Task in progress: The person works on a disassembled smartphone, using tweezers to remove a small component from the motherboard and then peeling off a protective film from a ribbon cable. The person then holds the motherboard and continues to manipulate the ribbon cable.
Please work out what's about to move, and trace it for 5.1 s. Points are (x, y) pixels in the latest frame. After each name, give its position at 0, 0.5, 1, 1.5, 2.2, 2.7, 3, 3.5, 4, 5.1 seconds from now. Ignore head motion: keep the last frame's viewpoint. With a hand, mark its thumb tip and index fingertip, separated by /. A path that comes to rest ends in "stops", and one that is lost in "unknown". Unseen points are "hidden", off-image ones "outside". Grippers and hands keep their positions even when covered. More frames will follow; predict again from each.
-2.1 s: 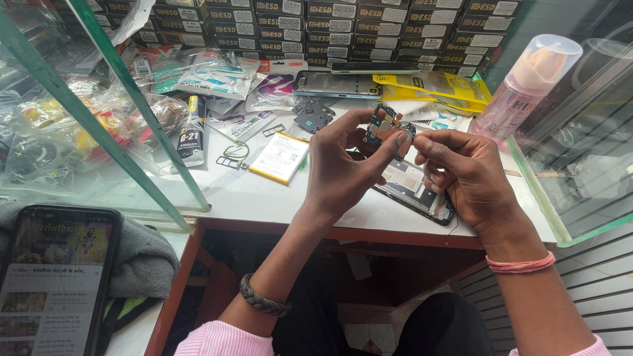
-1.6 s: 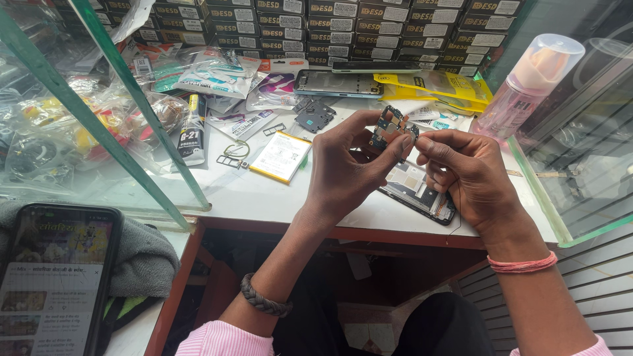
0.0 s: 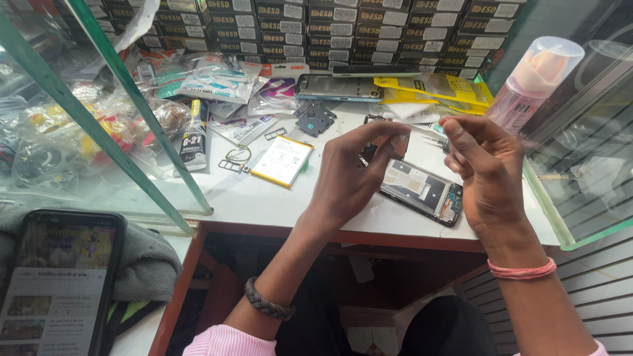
smartphone motherboard: (376, 136) (362, 141) (387, 150) (377, 144) (365, 133) (364, 138) (364, 139) (374, 146) (377, 144) (380, 145)
thin wire: (427, 126) (418, 123) (434, 149) (434, 136) (420, 131) (406, 138) (404, 139) (405, 145) (407, 150) (410, 150)
left hand: (398, 141)/(403, 120) (388, 135)/(383, 123) (411, 162)/(408, 157) (403, 153)/(403, 142) (372, 115)/(377, 125) (390, 130)/(387, 131) (388, 133)/(388, 136) (400, 145)/(399, 139) (403, 148)/(405, 141) (404, 149)/(402, 145)
right hand: (452, 128)/(447, 123) (469, 130)/(456, 132) (484, 128)/(473, 133) (454, 137)/(480, 108) (433, 145)/(438, 134) (419, 153)/(421, 145) (417, 155)/(418, 141) (412, 156)/(413, 142) (412, 160)/(415, 151) (419, 156)/(418, 150)

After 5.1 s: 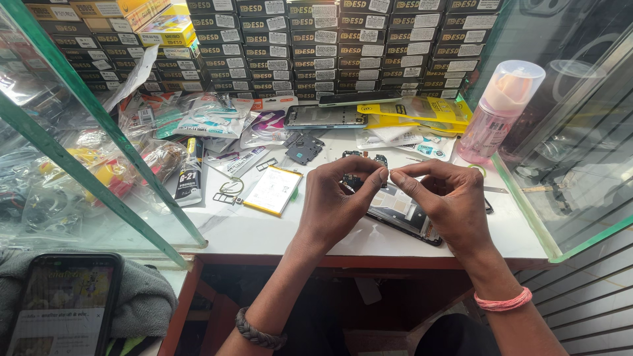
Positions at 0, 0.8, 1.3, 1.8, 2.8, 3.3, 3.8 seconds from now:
smartphone motherboard: (360, 171) (364, 170) (363, 167) (372, 173) (374, 175) stops
thin wire: (389, 174) (390, 172) (397, 172) (398, 167) stops
left hand: (382, 173)/(382, 169) (386, 177)/(383, 167) (382, 171)/(361, 131) (390, 177)/(376, 153) (391, 180)/(379, 153) (390, 180)/(380, 155) (393, 182)/(383, 156)

